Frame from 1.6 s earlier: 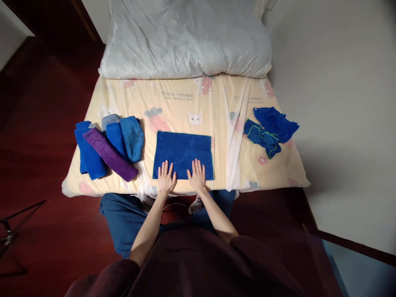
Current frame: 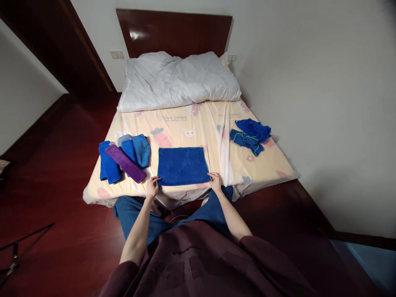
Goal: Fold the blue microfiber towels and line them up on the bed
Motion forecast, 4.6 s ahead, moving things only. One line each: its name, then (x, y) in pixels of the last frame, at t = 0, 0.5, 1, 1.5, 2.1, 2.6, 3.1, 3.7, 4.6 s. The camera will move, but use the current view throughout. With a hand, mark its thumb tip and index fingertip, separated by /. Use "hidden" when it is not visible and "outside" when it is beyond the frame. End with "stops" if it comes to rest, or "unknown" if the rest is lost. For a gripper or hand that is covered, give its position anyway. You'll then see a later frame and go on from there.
left hand: (157, 184)/(161, 178) (158, 180)/(161, 178) (158, 179)/(160, 178) (157, 178)/(158, 180) (158, 177)/(158, 178) (160, 179)/(157, 175) (167, 184)/(169, 176) (162, 180)/(168, 173) (158, 184)/(159, 184)
right hand: (211, 180)/(206, 174) (211, 180)/(206, 175) (210, 175)/(208, 174) (210, 171)/(209, 173) (209, 170)/(209, 172) (211, 169)/(211, 169) (202, 179)/(197, 173) (205, 173)/(200, 169) (211, 179)/(209, 178)

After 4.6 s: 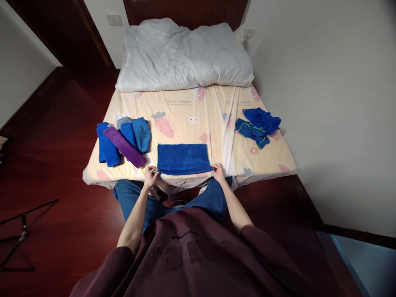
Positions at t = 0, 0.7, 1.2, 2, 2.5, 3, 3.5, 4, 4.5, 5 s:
blue towel with green trim: (184, 159) (183, 157) (183, 157) (182, 164) (183, 162) (182, 165) (182, 165) (182, 163) (182, 169) (183, 166)
left hand: (158, 171)/(159, 170) (157, 164)/(156, 168) (163, 170)/(163, 163) (157, 176)/(163, 169) (157, 168)/(157, 170) (157, 168)/(155, 167) (165, 174)/(167, 166) (161, 172)/(167, 163) (158, 175)/(160, 170) (157, 165)/(156, 164)
right hand: (211, 168)/(209, 167) (211, 165)/(211, 168) (208, 169)/(207, 163) (210, 176)/(204, 169) (209, 168)/(209, 169) (209, 167)/(211, 166) (204, 173)/(201, 165) (206, 171)/(201, 163) (208, 174)/(204, 168) (207, 163)/(208, 165)

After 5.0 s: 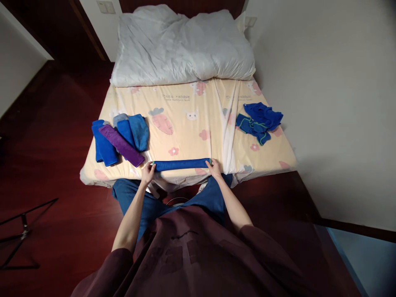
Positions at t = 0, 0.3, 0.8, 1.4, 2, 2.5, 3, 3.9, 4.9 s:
blue towel with green trim: (182, 164) (181, 165) (182, 164) (182, 164) (184, 164) (182, 163) (174, 153) (140, 142) (137, 139)
left hand: (156, 164)/(154, 163) (155, 164)/(154, 162) (163, 167)/(162, 160) (164, 173)/(161, 163) (165, 165)/(166, 162) (164, 169)/(165, 165) (164, 170)/(166, 166) (143, 156)/(141, 155) (161, 195)/(163, 196)
right hand: (206, 161)/(208, 163) (206, 160)/(207, 161) (200, 161)/(201, 154) (201, 167)/(201, 159) (207, 165)/(207, 167) (203, 156)/(206, 157) (175, 140)/(181, 135) (118, 128)/(116, 118) (172, 152)/(175, 145)

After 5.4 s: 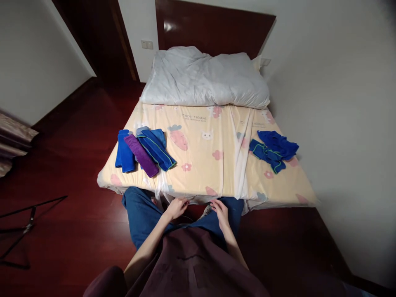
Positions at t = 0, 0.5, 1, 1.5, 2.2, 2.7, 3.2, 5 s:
blue towel with green trim: (157, 149) (153, 145) (153, 144) (150, 143) (154, 148) stops
long plain blue towel: (279, 145) (279, 145) (279, 145) (279, 145) (279, 145) (284, 140) (222, 164) (124, 226)
left hand: (187, 204)/(189, 205) (174, 161)/(177, 160) (164, 162)/(169, 164) (159, 165)/(160, 167) unknown
right hand: (213, 201)/(211, 200) (199, 196)/(196, 196) (207, 203)/(205, 203) (222, 200)/(218, 200) unknown

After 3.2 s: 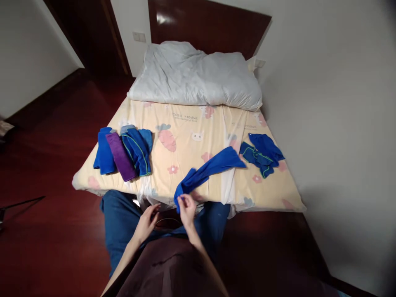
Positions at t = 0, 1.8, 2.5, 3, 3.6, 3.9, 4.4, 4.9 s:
long plain blue towel: (207, 169) (95, 239) (82, 235) (134, 208) (201, 182) (206, 176) (210, 143) (197, 177)
right hand: (185, 192)/(185, 192) (134, 246)/(131, 233) (160, 225)/(156, 229) (219, 189)/(217, 187) (295, 192)/(297, 191) (293, 168)/(289, 167) (292, 171)/(290, 165) (250, 201)/(247, 197)

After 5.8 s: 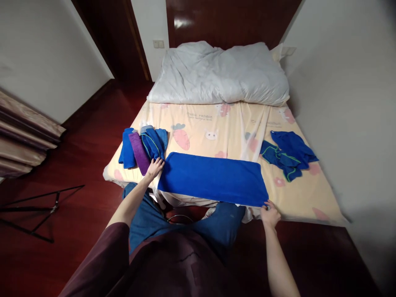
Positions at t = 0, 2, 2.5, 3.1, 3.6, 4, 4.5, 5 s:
long plain blue towel: (212, 179) (211, 172) stops
left hand: (160, 167)/(166, 162) (172, 144)/(172, 145) (188, 158)/(187, 151) (182, 149)/(176, 143) (172, 175)/(167, 165) (171, 176)/(167, 166) (176, 207)/(181, 199) (180, 165)/(176, 153)
right hand: (266, 206)/(263, 202) (264, 158)/(265, 159) (233, 160)/(237, 156) (250, 160)/(259, 158) (256, 183)/(266, 183) (258, 184)/(268, 184) (210, 211)/(217, 202) (227, 211)/(230, 204)

